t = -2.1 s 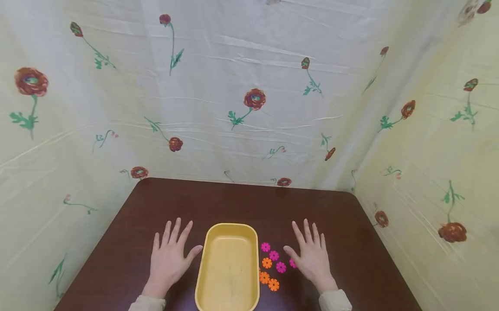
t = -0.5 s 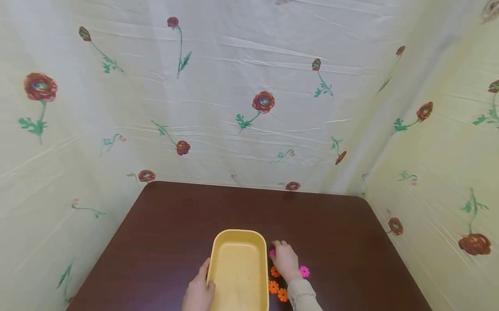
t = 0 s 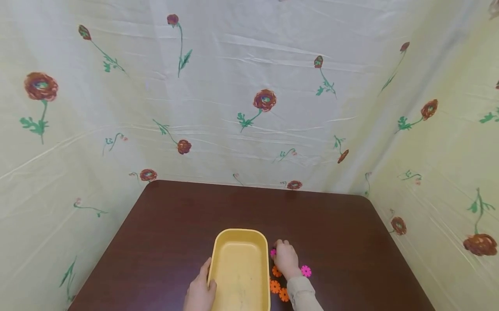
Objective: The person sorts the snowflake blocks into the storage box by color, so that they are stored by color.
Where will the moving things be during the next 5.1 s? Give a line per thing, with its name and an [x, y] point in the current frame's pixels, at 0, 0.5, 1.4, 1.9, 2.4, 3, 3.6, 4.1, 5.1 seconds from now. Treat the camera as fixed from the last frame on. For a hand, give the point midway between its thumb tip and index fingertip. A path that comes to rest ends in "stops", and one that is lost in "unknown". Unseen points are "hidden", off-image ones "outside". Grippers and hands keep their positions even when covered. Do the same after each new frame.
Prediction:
pink snowflake block: [274, 253] [274, 252] [278, 242] [254, 227] [236, 235] [230, 247] [227, 252] stops
right hand: [266, 250] [266, 250] [272, 237] [249, 222] [231, 230] [225, 242] [222, 247] [222, 248] [229, 234]

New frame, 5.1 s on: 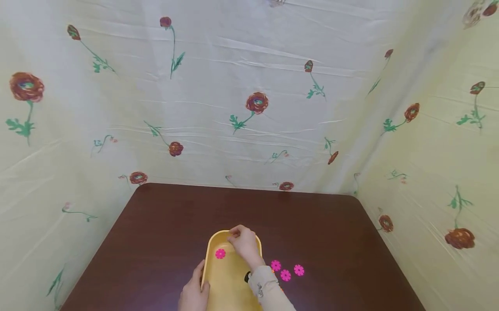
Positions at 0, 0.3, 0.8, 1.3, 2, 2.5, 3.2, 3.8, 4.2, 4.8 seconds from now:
pink snowflake block: [275, 265] [275, 265] [275, 265] [275, 265] [274, 265] [275, 265] [276, 264] [277, 257] [272, 241] [251, 227]
right hand: [222, 235] [238, 229] [262, 235] [268, 255] [263, 262] [264, 262] [267, 262] [268, 251] [266, 235] [245, 222]

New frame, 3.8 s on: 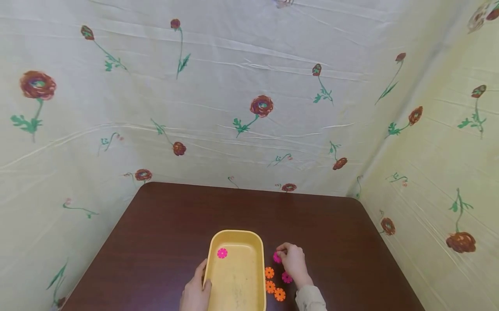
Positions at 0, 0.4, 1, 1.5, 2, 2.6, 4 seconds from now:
pink snowflake block: [278, 257] [273, 241] [252, 227] [241, 234] [233, 244] [233, 249] [232, 250]
right hand: [270, 250] [267, 235] [247, 222] [235, 229] [228, 239] [228, 243] [226, 236]

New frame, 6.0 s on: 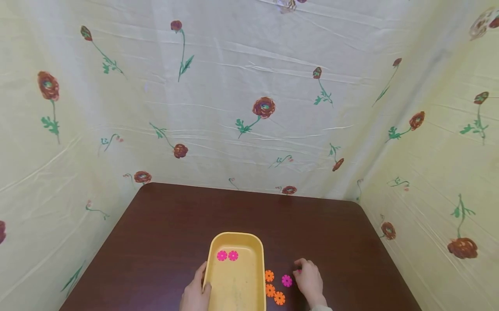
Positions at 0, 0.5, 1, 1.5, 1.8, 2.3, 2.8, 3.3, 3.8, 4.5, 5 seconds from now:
pink snowflake block: [299, 272] [299, 273] [300, 273] [300, 270] [295, 268] [281, 249] [263, 241] [242, 240] [227, 252] [222, 262] [221, 269]
right hand: [288, 267] [290, 269] [291, 272] [289, 270] [285, 261] [272, 242] [254, 233] [233, 233] [218, 246] [215, 256] [214, 263]

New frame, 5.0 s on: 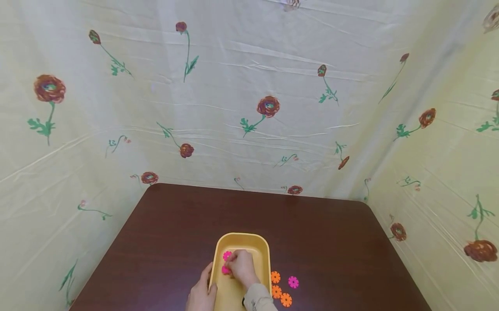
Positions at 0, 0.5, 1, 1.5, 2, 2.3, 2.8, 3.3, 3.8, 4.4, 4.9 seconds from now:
right hand: [219, 263] [218, 265] [220, 265] [225, 249] [249, 233] [266, 236] [274, 246] [278, 257] [279, 266] [282, 275] [283, 275]

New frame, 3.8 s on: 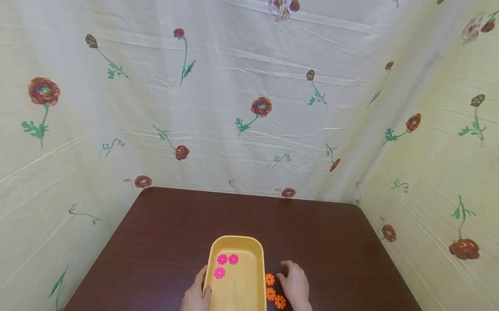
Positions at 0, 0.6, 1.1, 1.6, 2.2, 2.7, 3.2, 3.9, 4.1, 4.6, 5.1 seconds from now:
pink snowflake block: [286, 283] [286, 283] [287, 282] [286, 281] [285, 268] [271, 246] [254, 238] [238, 248] [236, 251] [233, 259] [231, 270]
right hand: [272, 268] [275, 277] [276, 277] [277, 279] [279, 261] [266, 240] [247, 233] [233, 243] [230, 246] [228, 255] [227, 264]

